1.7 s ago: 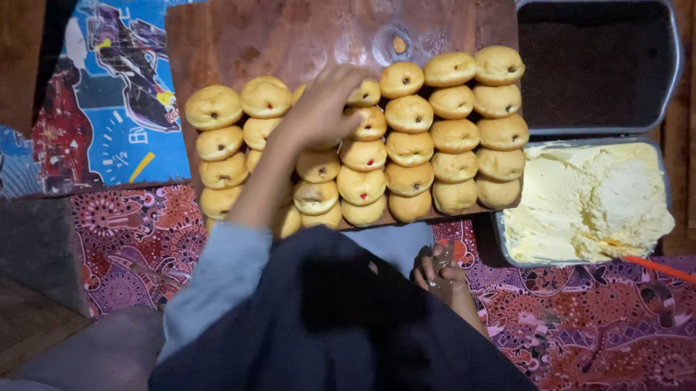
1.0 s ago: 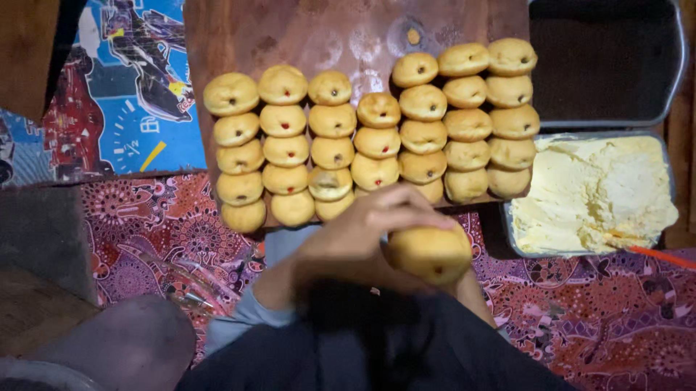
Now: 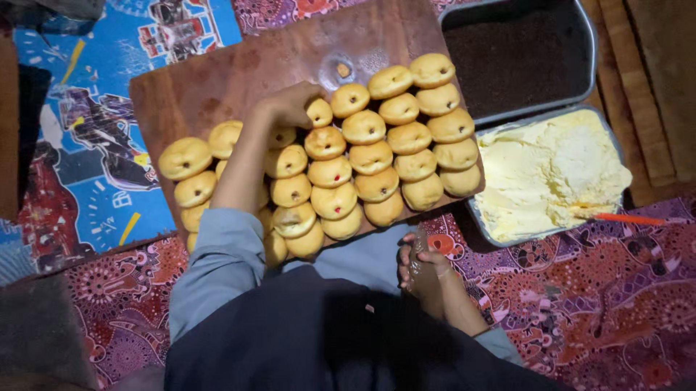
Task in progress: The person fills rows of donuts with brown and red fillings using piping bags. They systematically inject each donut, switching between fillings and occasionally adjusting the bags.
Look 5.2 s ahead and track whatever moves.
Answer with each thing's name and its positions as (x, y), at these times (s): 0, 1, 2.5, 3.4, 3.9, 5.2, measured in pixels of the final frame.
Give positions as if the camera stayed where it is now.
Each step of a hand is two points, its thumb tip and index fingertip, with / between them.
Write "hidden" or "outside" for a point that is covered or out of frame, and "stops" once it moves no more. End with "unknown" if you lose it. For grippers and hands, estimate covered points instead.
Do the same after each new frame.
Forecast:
piping bag of brown filling: (424, 277) (437, 283) (437, 268) (460, 261) (468, 231) (480, 212)
left hand: (310, 124)/(327, 95) (444, 288)/(445, 276) (439, 265)/(447, 257) (470, 265)/(469, 250) (475, 234)/(479, 223) (496, 219)/(494, 206)
right hand: (422, 254)/(405, 238) (426, 233)/(423, 227) (423, 205)/(425, 214) (433, 212)/(439, 191) (429, 186)/(440, 178) (441, 169)/(444, 143)

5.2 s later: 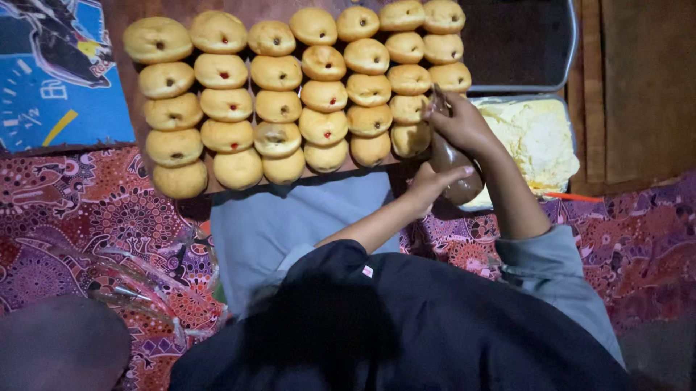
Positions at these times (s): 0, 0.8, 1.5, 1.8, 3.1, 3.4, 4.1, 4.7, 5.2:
piping bag of brown filling: (454, 165) (450, 155) (449, 153) (453, 154) (458, 119) (458, 118) (460, 119) (458, 120) (460, 98)
left hand: (467, 172)/(465, 164) (463, 158)/(464, 150) (457, 154)/(460, 150) (466, 160)/(466, 155) (477, 117)/(478, 114) (471, 115)/(473, 115) (479, 126)/(477, 123) (476, 123)/(475, 121) (478, 102)/(479, 106)
right hand: (426, 116)/(431, 93) (417, 113)/(424, 108) (418, 97)/(424, 111) (423, 108)/(435, 101) (413, 82)/(428, 83) (414, 74)/(425, 81) (423, 80)/(432, 65) (418, 79)/(427, 78) (414, 54)/(429, 48)

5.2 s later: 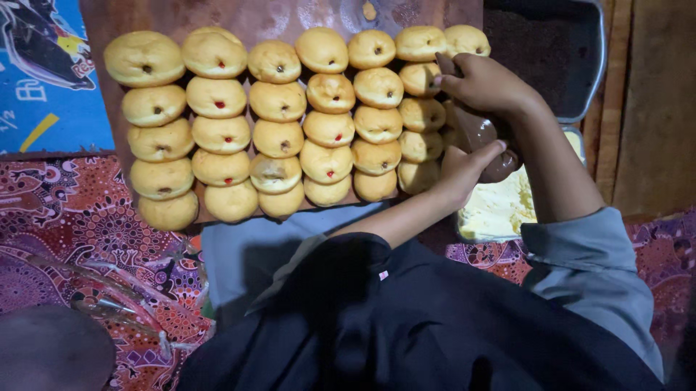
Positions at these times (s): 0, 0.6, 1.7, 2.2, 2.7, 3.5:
piping bag of brown filling: (482, 136) (478, 119) (373, 260) (186, 338) (134, 336) hidden
left hand: (501, 144)/(501, 147) (495, 122)/(497, 121) (386, 284)/(361, 224) (173, 338)/(145, 339) (109, 348)/(111, 348) (289, 300)/(255, 270)
right hand: (438, 82)/(454, 74) (434, 71)/(457, 72) (366, 251)/(358, 240) (242, 327)/(223, 320) (294, 271)/(286, 263) (400, 245)/(404, 246)

